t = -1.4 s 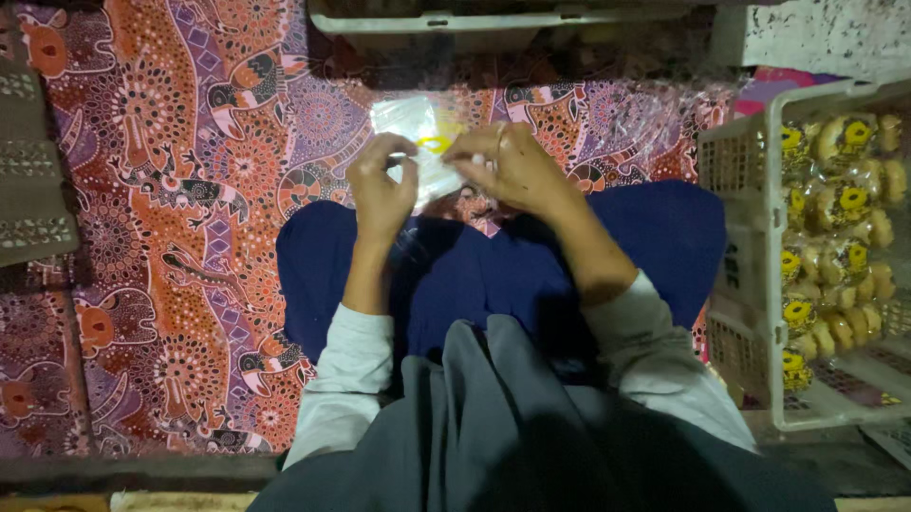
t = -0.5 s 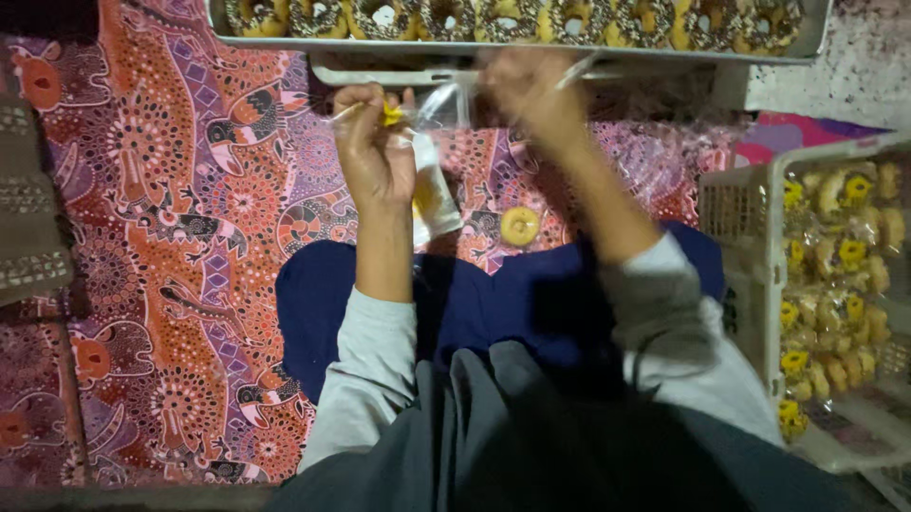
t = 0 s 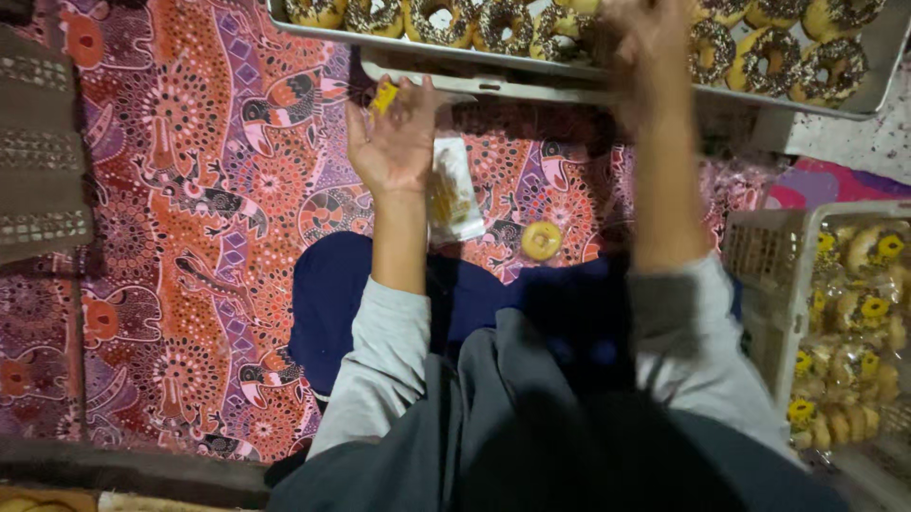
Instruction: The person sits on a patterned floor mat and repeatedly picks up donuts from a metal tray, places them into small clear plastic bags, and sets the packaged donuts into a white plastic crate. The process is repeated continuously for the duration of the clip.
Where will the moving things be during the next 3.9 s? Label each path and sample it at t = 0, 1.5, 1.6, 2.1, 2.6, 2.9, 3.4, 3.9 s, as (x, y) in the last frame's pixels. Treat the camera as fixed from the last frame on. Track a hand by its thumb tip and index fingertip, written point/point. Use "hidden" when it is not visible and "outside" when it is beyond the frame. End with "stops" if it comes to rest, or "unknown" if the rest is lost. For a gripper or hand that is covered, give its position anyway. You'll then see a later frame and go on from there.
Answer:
chocolate sprinkle donut: (581, 20) (360, 294) (357, 293) (349, 268) (361, 277) (336, 250) (486, 195) hidden
clear plastic bag with yellow logo: (399, 100) (360, 278) (356, 279) (342, 255) (358, 267) (336, 250) (486, 195) hidden
left hand: (345, 102)/(386, 80) (335, 243)/(344, 236) (338, 243)/(344, 235) (326, 246)/(327, 232) (312, 256)/(337, 249) (304, 271)/(312, 276) (439, 174)/(430, 164) (447, 154)/(445, 144)
right hand: (605, 4)/outside (358, 266)/(362, 258) (355, 261)/(351, 247) (403, 223)/(389, 201) (382, 246)/(370, 243) (373, 235)/(379, 239) (497, 174)/(499, 160) (480, 140)/(496, 119)

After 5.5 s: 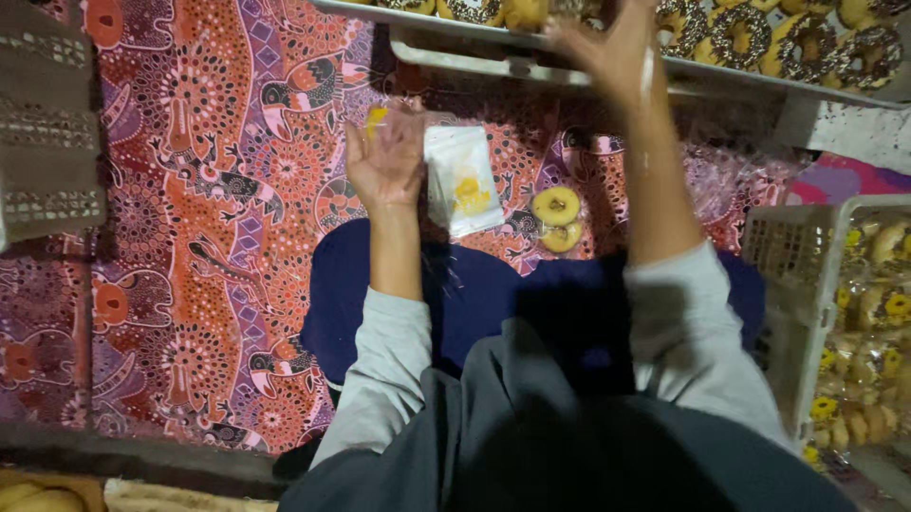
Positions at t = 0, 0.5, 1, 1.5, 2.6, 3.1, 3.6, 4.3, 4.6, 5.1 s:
chocolate sprinkle donut: hidden (420, 160) (421, 159) (394, 237) (362, 276) (347, 268) (365, 279) (338, 238) (375, 242) (519, 137)
clear plastic bag with yellow logo: (391, 121) (381, 126) (398, 154) (397, 229) (362, 271) (345, 253) (360, 265) (338, 236) (375, 242) (519, 137)
left hand: (344, 120)/(382, 104) (347, 123)/(383, 80) (448, 194)/(440, 179) (377, 241)/(374, 231) (337, 256)/(333, 239) (317, 261)/(316, 243) (331, 262)/(330, 244) (311, 264)/(320, 271) (351, 264)/(352, 273) (437, 138)/(434, 128)

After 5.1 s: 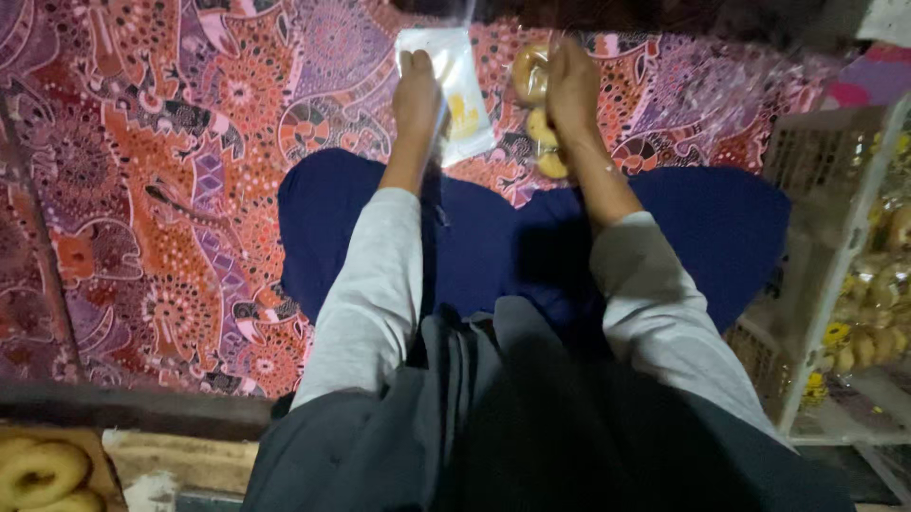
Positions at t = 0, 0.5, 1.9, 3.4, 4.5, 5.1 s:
chocolate sprinkle donut: (534, 71) (560, 84) (560, 84) (560, 84) (560, 84) hidden
clear plastic bag with yellow logo: (534, 71) (560, 84) (560, 84) (560, 84) (560, 84) hidden
chocolate sprinkle donut: hidden hidden hidden (372, 304) (366, 274) (348, 253)
clear plastic bag with yellow logo: (450, 100) (457, 88) (344, 37) (372, 274) (363, 254) (348, 238)
left hand: (432, 72)/(428, 59) (444, 60)/(420, 24) (275, 38)/(313, 14) (329, 263)/(331, 256) (313, 249)/(321, 242) (296, 268)/(305, 271)
right hand: (562, 44)/(560, 34) (473, 67)/(466, 53) unknown

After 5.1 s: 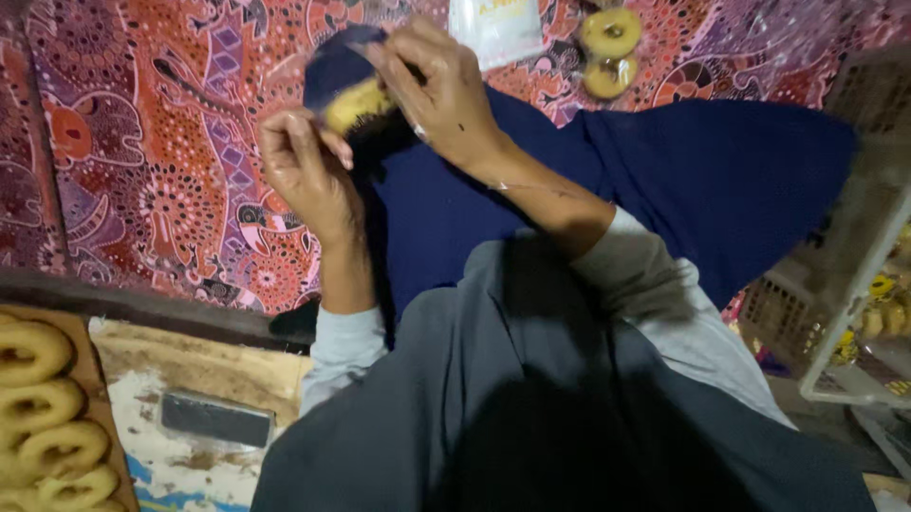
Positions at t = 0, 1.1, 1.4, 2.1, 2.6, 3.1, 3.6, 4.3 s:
donut in a clear bag: (608, 75) (608, 75) (608, 75) (608, 75) (608, 75) (614, 79) (622, 76) (624, 49)
chocolate sprinkle donut: (611, 33) (611, 33) (611, 33) (611, 33) (629, 13) (566, 6) outside hidden
clear plastic bag with yellow logo: (611, 33) (611, 33) (611, 33) (611, 33) (629, 13) (564, 14) (502, 2) hidden
chocolate sprinkle donut: hidden outside (696, 12) hidden hidden hidden hidden hidden
clear plastic bag with yellow logo: hidden outside (696, 12) hidden hidden hidden hidden hidden
chocolate sprinkle donut: (359, 108) (853, 231) (884, 255) outside outside hidden hidden hidden
clear plastic bag with yellow logo: (359, 104) (850, 230) (884, 255) outside outside hidden hidden hidden
left hand: (301, 121)/(311, 129) outside outside (821, 191)/(777, 249) (614, 50)/outside (545, 16)/outside outside (632, 9)/outside
right hand: (375, 55)/(390, 75) (841, 265)/(877, 221) (802, 258)/outside outside outside (624, 82)/(624, 33) (617, 87)/(628, 51) (703, 192)/(691, 128)

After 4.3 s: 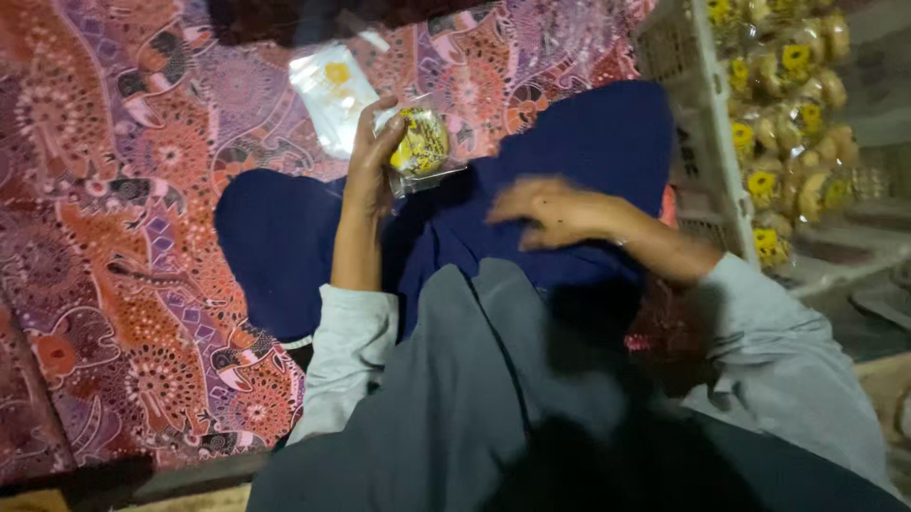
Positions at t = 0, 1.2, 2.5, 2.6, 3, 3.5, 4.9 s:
donut in a clear bag: (417, 142) (860, 245) hidden hidden hidden hidden hidden
stack of plastic bags: (336, 94) (336, 94) (336, 94) (336, 94) (336, 94) (334, 136) (256, 139)
left hand: (400, 118)/(397, 94) (650, 147)/(638, 115) (327, 53)/(309, 53) (328, 56)/(322, 64) (345, 61)/(324, 59) (349, 78)/(345, 72) (243, 112)/(231, 98)
right hand: (544, 213)/(505, 172) (820, 270)/(907, 213) (495, 123)/(495, 109) (499, 111)/(504, 93) (416, 102)/(413, 87) (375, 96)/(371, 72) (349, 113)/(349, 67)

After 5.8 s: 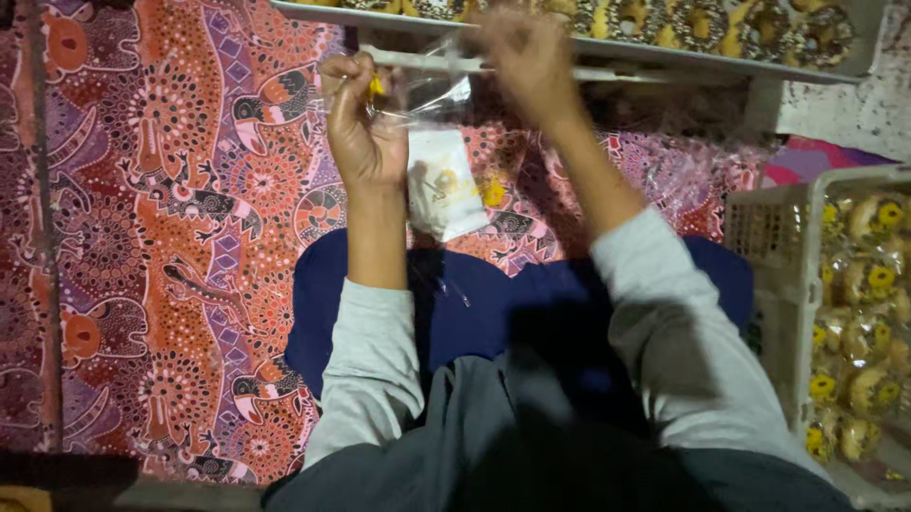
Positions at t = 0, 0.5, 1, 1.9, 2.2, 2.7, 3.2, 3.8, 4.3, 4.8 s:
chocolate sprinkle donut: hidden hidden (453, 117) (410, 144) (372, 255) (373, 277) (396, 249) (388, 269) (388, 248) (516, 147)
clear plastic bag with yellow logo: (406, 90) (361, 79) (360, 83) (390, 129) (375, 238) (370, 273) (392, 239) (385, 261) (388, 248) (516, 147)
left hand: (361, 70)/(349, 70) (307, 82)/(342, 54) (310, 84)/(328, 53) (451, 208)/(418, 159) (346, 233)/(349, 226) (343, 241)/(350, 232) (362, 248)/(346, 235) (355, 253)/(357, 254) (371, 265)/(371, 269) (480, 209)/(481, 207)

